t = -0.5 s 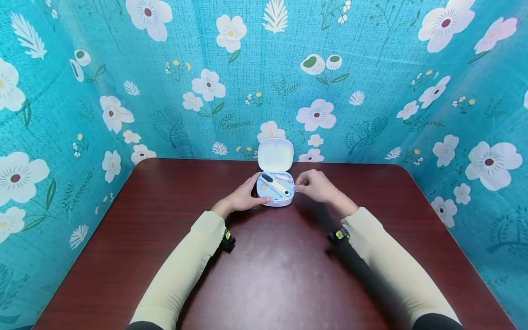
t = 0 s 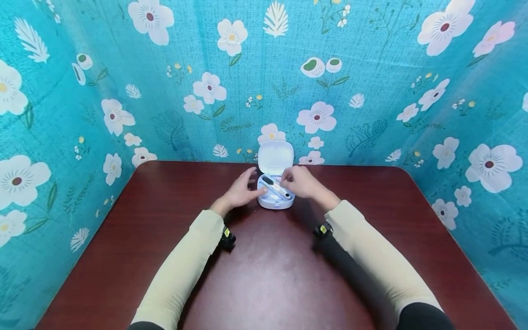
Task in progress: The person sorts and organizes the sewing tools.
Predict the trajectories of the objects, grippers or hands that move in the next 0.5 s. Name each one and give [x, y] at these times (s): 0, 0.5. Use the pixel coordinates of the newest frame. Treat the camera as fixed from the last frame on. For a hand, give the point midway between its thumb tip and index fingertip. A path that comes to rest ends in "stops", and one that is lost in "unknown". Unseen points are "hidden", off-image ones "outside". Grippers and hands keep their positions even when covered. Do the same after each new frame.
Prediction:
left hand: [267, 177] [266, 156]
right hand: [287, 181] [295, 152]

